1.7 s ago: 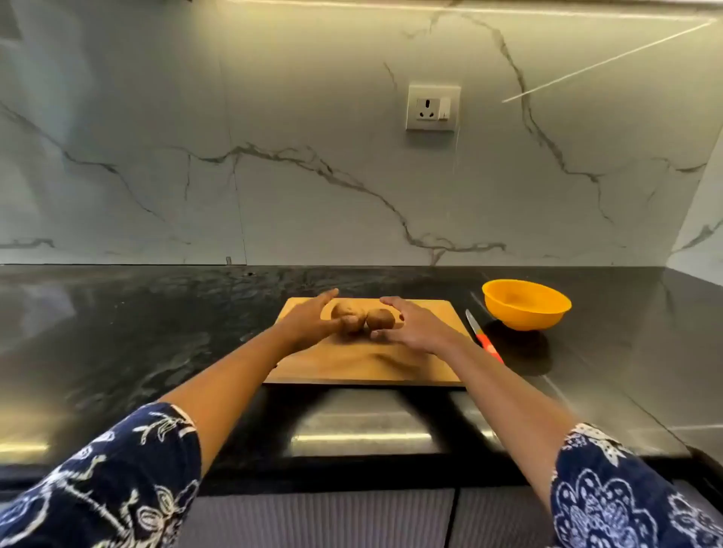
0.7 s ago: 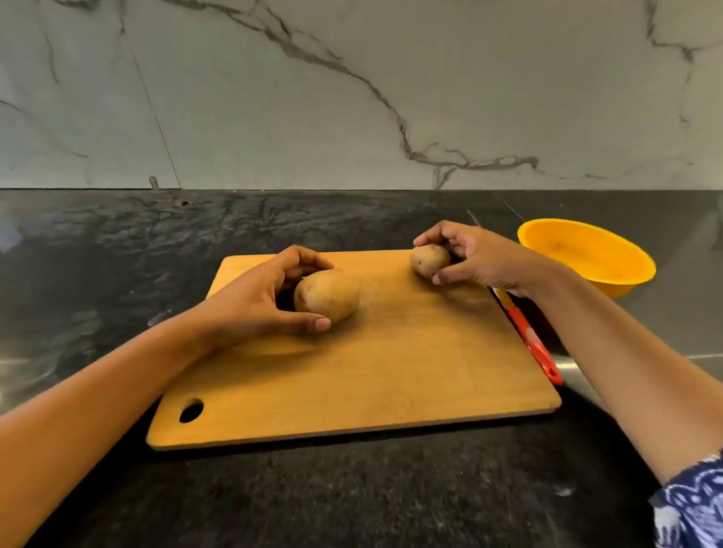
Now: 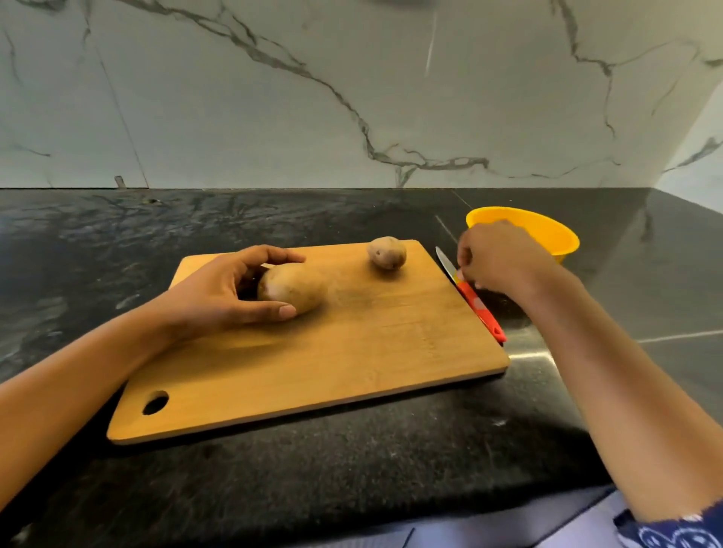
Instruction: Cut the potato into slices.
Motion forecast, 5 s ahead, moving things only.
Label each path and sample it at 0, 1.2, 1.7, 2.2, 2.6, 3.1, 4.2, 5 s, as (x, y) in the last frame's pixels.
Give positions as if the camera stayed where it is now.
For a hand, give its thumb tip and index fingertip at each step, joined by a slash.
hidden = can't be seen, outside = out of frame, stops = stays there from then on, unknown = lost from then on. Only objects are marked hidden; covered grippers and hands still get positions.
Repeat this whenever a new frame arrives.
large potato: (290, 289) (294, 275) stops
red-handled knife: (469, 294) (349, 282) (341, 275) (343, 280) (346, 304) (360, 278) (329, 280) (351, 275)
left hand: (292, 316)/(309, 256) (298, 297)/(298, 243) (301, 293)/(298, 245) (296, 294)/(295, 246) (297, 293)/(295, 246) (297, 290)/(296, 246) (294, 291)/(293, 248) (294, 293)/(290, 253)
right hand: (464, 261)/(462, 257) (341, 280)/(345, 291) (343, 277)/(342, 286) (335, 285)/(343, 300) (346, 311)/(345, 317) (358, 274)/(356, 283) (334, 286)/(332, 293) (351, 271)/(351, 288)

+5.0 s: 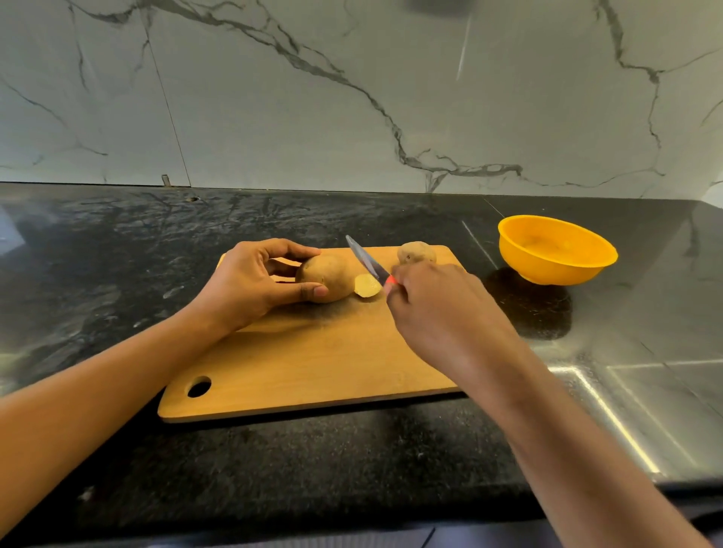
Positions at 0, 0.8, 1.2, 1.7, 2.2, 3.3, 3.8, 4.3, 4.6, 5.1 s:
red-handled knife: (385, 278) (357, 271) (359, 291) (381, 321) (384, 282) (351, 275) (353, 291) (377, 327) (401, 288) (367, 285)
right hand: (384, 274)/(383, 290) (362, 280)/(357, 285) (357, 297)/(356, 308) (383, 327)/(380, 326) (378, 282)/(383, 305) (362, 285)/(368, 306) (351, 303)/(354, 315) (376, 340)/(381, 355) (393, 295)/(397, 299) (363, 286)/(367, 288)

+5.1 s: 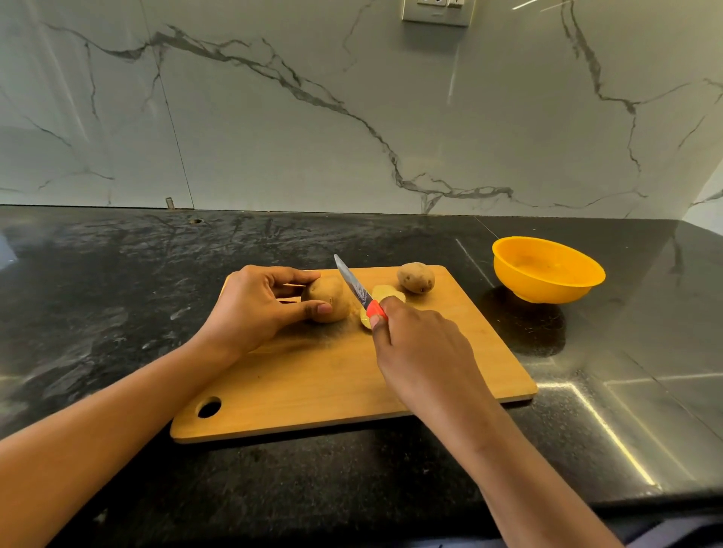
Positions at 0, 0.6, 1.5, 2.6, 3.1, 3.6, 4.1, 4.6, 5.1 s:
red-handled knife: (371, 305) (358, 304) (351, 317) (358, 305) (351, 296) (349, 316) (344, 308) (356, 345) (388, 292)
right hand: (367, 307)/(370, 309) (359, 314)/(357, 307) (355, 340)/(350, 341) (361, 300)/(355, 281) (353, 301)/(350, 298) (349, 332)/(349, 327) (343, 339)/(344, 337) (362, 379)/(359, 375) (378, 294)/(383, 287)

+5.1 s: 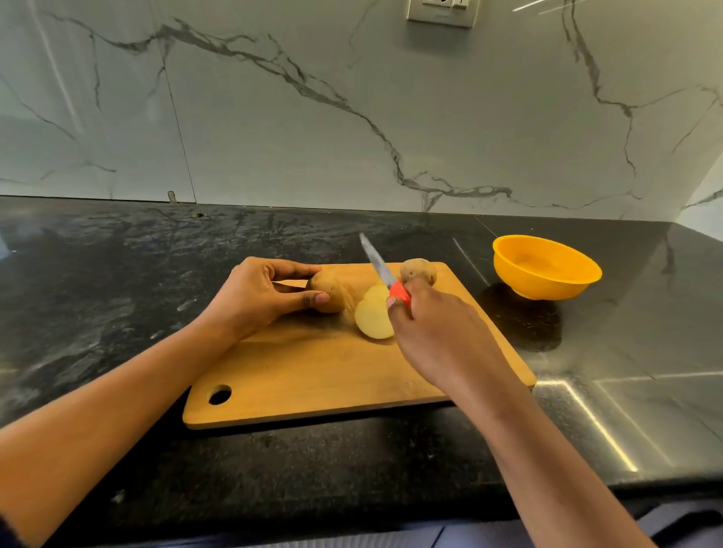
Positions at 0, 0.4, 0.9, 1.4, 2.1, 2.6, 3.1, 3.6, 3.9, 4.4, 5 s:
red-handled knife: (394, 286) (362, 299) (352, 291) (351, 306) (346, 311) (373, 342) (392, 315) (358, 301) (354, 294) (342, 290) (354, 327)
right hand: (385, 287)/(389, 281) (361, 300)/(367, 303) (359, 310)/(355, 306) (354, 322)/(351, 321) (355, 335)/(350, 340) (374, 352)/(377, 365) (386, 317)/(396, 334) (355, 297)/(364, 307) (360, 303)/(360, 306) (352, 314)/(347, 307) (357, 343)/(355, 347)

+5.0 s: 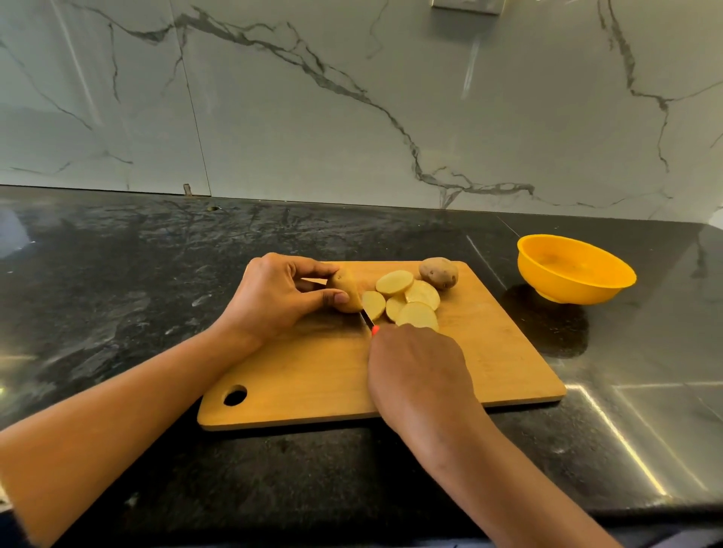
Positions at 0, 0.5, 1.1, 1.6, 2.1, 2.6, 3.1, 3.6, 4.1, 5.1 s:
large potato: (345, 289) (347, 291) (349, 290) (334, 290) (342, 279) (335, 287) stops
red-handled knife: (373, 328) (383, 308) (407, 273) (401, 263) (402, 270) (376, 303) (365, 302) (357, 296) (348, 293) (367, 297)
left hand: (348, 301)/(341, 266) (349, 304)/(346, 265) (351, 301)/(346, 264) (349, 312)/(353, 265) (339, 302)/(341, 255) (339, 303)/(333, 261) (330, 304)/(330, 260) stops
right hand: (375, 345)/(373, 349) (378, 310)/(384, 321) (404, 276)/(408, 285) (399, 265)/(401, 280) (401, 270)/(402, 282) (374, 302)/(378, 304) (359, 306)/(363, 303) (357, 318)/(356, 309) (350, 322)/(349, 312) (367, 308)/(369, 304)

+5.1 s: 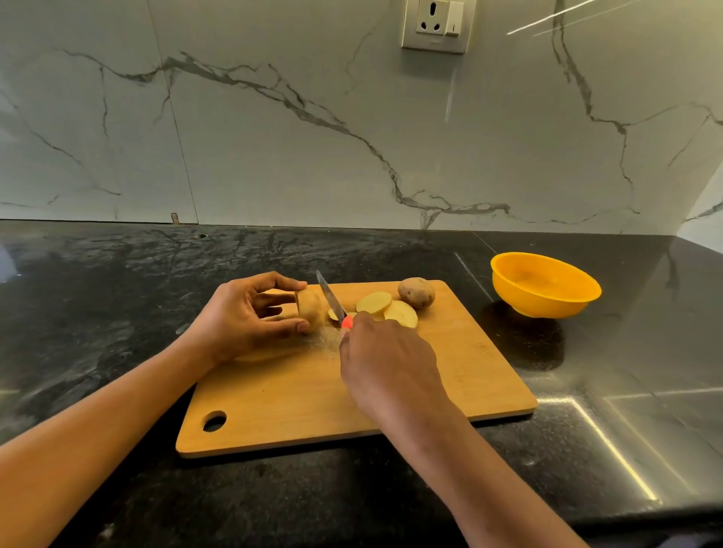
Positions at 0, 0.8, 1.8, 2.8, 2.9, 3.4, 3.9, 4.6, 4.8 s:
red-handled knife: (345, 319) (327, 309) (326, 334) (365, 331) (361, 324) (333, 318) (327, 309) (324, 327) (319, 318)
right hand: (344, 329)/(347, 326) (330, 324)/(333, 335) (326, 357)/(328, 353) (366, 339)/(366, 349) (362, 331)/(364, 341) (330, 329)/(332, 332) (336, 325)/(333, 328) (326, 346)/(324, 349) (319, 338)/(320, 341)

